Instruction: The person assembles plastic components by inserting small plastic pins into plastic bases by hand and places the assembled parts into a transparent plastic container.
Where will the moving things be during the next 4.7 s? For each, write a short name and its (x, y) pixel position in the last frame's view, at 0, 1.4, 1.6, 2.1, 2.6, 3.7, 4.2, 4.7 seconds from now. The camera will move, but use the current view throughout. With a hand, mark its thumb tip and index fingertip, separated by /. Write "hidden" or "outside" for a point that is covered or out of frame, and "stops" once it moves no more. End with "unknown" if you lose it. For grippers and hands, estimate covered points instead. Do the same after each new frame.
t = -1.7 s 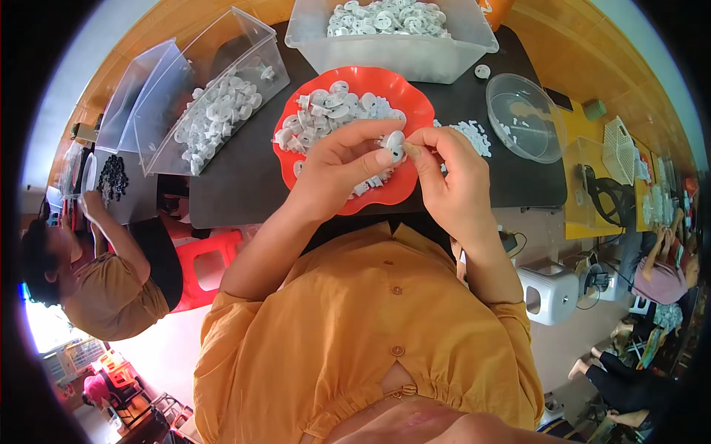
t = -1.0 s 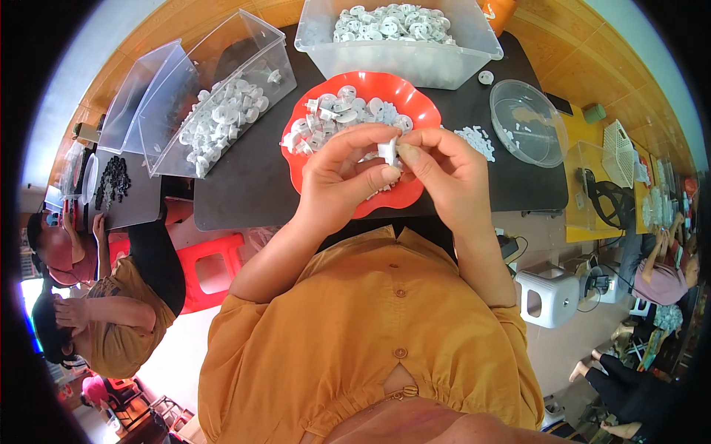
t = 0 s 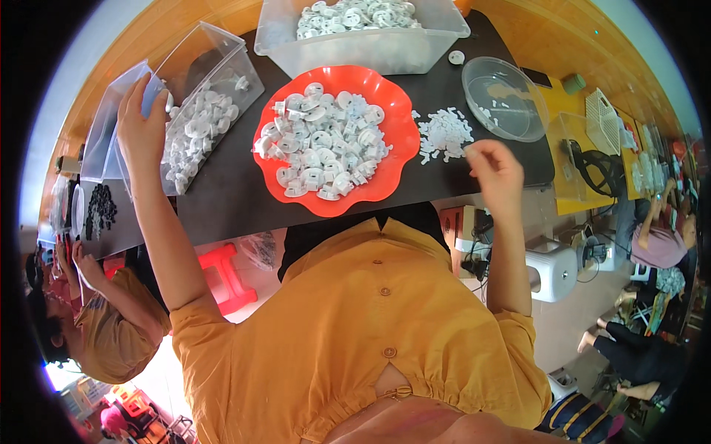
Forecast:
white round plastic base: hidden (350, 123) (352, 129) (356, 131) (336, 125) hidden hidden hidden
small white plastic pin: hidden hidden hidden hidden hidden (439, 170) (387, 146) hidden
left hand: (163, 92)/(151, 76) (329, 117)/(352, 107) (328, 126)/(354, 118) (332, 127)/(356, 120) (305, 124)/(330, 114) (371, 135)/(364, 129) (369, 160)/(377, 128) (359, 163)/(365, 137)
right hand: (471, 151)/(470, 150) (377, 133)/(381, 122) (369, 134)/(370, 127) (368, 136)/(370, 128) (389, 132)/(387, 129) (442, 171)/(439, 163) (396, 149)/(397, 139) (381, 152)/(381, 142)

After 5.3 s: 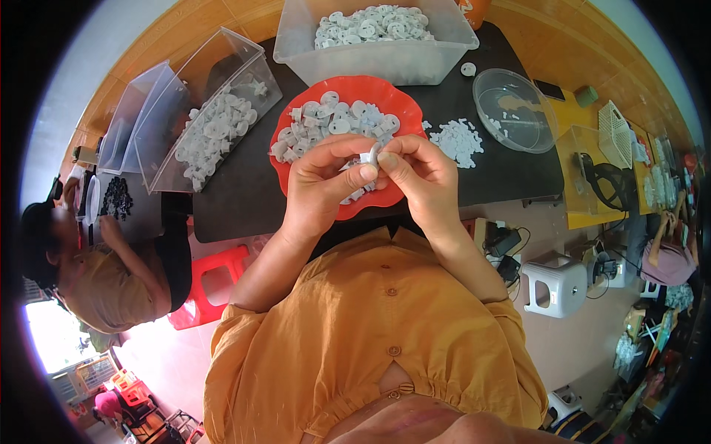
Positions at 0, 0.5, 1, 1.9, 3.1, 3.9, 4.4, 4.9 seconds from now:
white round plastic base: (371, 155) (297, 130) hidden hidden hidden hidden hidden hidden
small white plastic pin: (449, 207) (449, 207) (447, 208) (392, 140) hidden hidden hidden hidden
small white plastic pin: hidden hidden hidden hidden hidden (445, 184) (444, 210) (390, 141)
left hand: (371, 170)/(374, 145) (294, 142)/(290, 116) (269, 99)/(269, 78) (368, 143)/(379, 123) (361, 158)/(365, 131) (302, 110)/(303, 91) (356, 134)/(349, 125) (364, 145)/(373, 125)
right hand: (383, 160)/(381, 154) (442, 157)/(439, 156) (457, 216)/(458, 206) (401, 144)/(404, 139) (384, 157)/(382, 145) (442, 220)/(451, 190) (447, 211)/(451, 205) (396, 145)/(401, 139)

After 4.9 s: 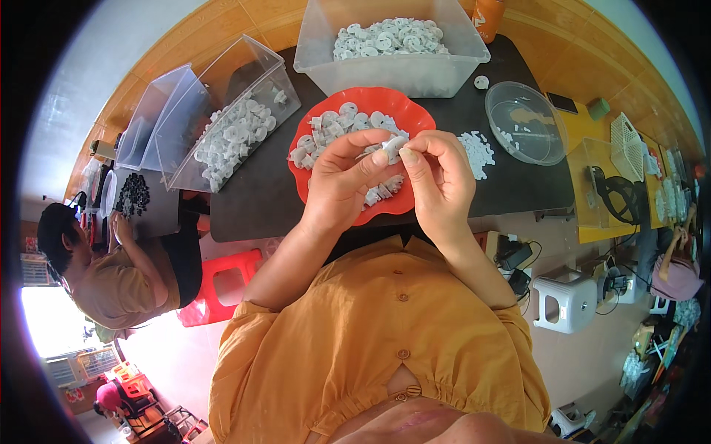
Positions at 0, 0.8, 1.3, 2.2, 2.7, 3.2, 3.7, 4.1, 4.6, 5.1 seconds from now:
white round plastic base: (393, 148) (391, 157) (394, 164) hidden hidden hidden hidden hidden hidden hidden
white round plastic base: hidden hidden hidden (353, 110) (374, 124) (404, 159) (395, 167) (399, 169) (391, 166) (206, 93)
small white plastic pin: hidden hidden hidden hidden (451, 222) (418, 167) (403, 169) (409, 164) hidden hidden
left hand: (377, 154)/(387, 134) (389, 171)/(386, 143) (393, 179)/(392, 152) (343, 110)/(342, 96) (382, 132)/(376, 125) (392, 173)/(406, 143) (386, 177)/(397, 150) (382, 171)/(401, 151) (382, 167)/(398, 150) (213, 94)/(203, 75)
right hand: (408, 154)/(412, 148) (403, 154)/(404, 152) (405, 163)/(405, 157) (460, 216)/(468, 190) (459, 225)/(460, 216) (427, 173)/(429, 166) (408, 171)/(411, 166) (413, 167)/(413, 160) (401, 164)/(402, 160) (468, 195)/(474, 183)

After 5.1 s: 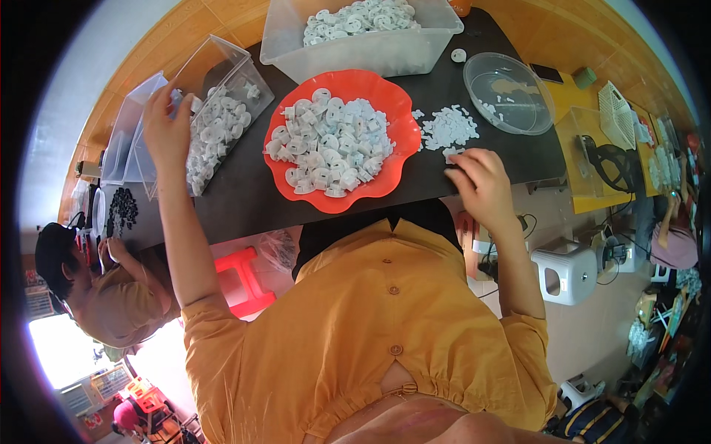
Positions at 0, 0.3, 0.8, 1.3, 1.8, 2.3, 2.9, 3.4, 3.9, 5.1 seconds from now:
white round plastic base: hidden hidden (361, 107) (363, 126) (386, 129) (368, 127) (376, 128) (381, 139) (387, 161) (369, 134)
small white plastic pin: hidden hidden hidden (450, 183) (417, 136) (398, 122) (395, 122) (402, 124) hidden hidden
left hand: (185, 98)/(173, 80) (360, 123)/(365, 108) (367, 116)/(366, 105) (337, 115)/(366, 112) (358, 122)/(384, 117) (350, 127)/(364, 109) (355, 125)/(371, 110) (357, 133)/(382, 118) (373, 159)/(384, 126) (363, 156)/(364, 124)
right hand: (454, 172)/(459, 160) (453, 203)/(454, 179) (460, 191)/(463, 185) (456, 184)/(455, 180) (427, 138)/(420, 131) (414, 125)/(406, 116) (406, 123)/(402, 109) (411, 125)/(401, 118) (398, 128)/(393, 120) (383, 142)/(384, 136)

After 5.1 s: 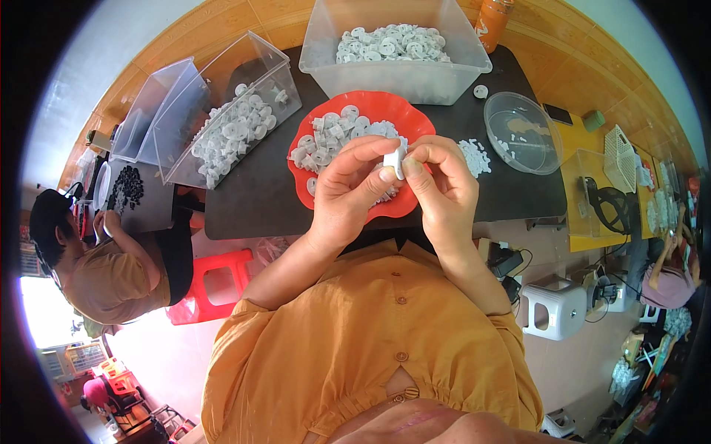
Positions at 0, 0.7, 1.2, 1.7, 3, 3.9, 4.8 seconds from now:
white round plastic base: (397, 158) (376, 170) hidden hidden hidden hidden hidden
white round plastic base: hidden hidden hidden hidden (384, 161) (330, 149) (329, 149)
left hand: (388, 177)/(393, 148) (374, 179)/(377, 153) (262, 102)/(269, 86) (296, 134)/(298, 124) (370, 170)/(381, 155) (332, 172)/(322, 138) (334, 169)/(320, 139)
right hand: (409, 167)/(410, 161) (390, 169)/(392, 164) (490, 188)/(488, 182) (480, 201)/(479, 194) (401, 168)/(405, 161) (345, 149)/(348, 141) (343, 146)/(342, 144)

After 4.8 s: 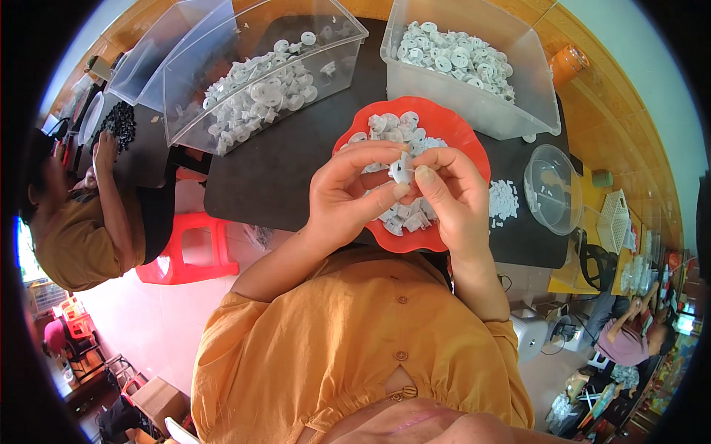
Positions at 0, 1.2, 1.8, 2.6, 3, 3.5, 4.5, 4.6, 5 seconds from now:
white round plastic base: hidden hidden hidden (433, 199) (424, 196) (426, 205) (417, 190) (415, 191) (417, 205)
small white plastic pin: hidden (497, 224) (505, 252) (443, 198) (433, 199) hidden hidden hidden hidden
left hand: (399, 192)/(397, 156) (296, 94)/(282, 93) (433, 164)/(435, 152) (423, 211)/(435, 183) (414, 205)/(430, 177) (414, 215)/(432, 188) (417, 209)/(426, 177) (413, 209)/(423, 178) (408, 222)/(422, 189)
right hand: (419, 173)/(416, 168) (500, 237)/(506, 227) (502, 259)/(507, 258) (453, 205)/(452, 195) (447, 207)/(444, 196) (445, 215)/(443, 206) (431, 198)/(437, 196) (427, 195)/(432, 194) (431, 203)/(435, 203)

